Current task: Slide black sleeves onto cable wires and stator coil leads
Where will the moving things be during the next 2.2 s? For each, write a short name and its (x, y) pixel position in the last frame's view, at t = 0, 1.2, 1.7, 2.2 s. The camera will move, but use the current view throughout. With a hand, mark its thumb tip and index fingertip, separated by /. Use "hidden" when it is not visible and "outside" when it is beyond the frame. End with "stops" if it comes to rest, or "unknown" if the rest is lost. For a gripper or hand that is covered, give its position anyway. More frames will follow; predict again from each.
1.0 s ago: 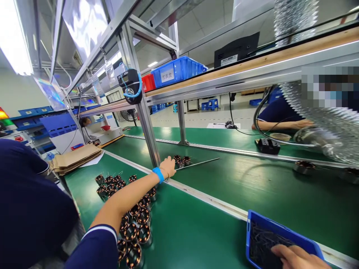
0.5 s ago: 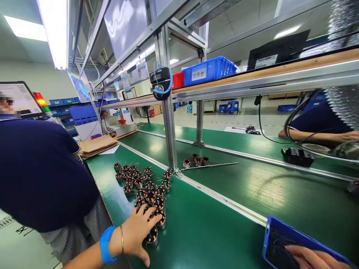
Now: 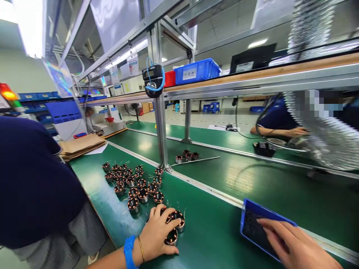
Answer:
copper-wound stator coil: (178, 220) (195, 214) stops
copper-wound stator coil: (163, 214) (187, 222) stops
copper-wound stator coil: (171, 236) outside outside outside
left hand: (179, 259)/(181, 222) outside/(243, 250) unknown
right hand: (267, 231)/(259, 224) outside outside outside

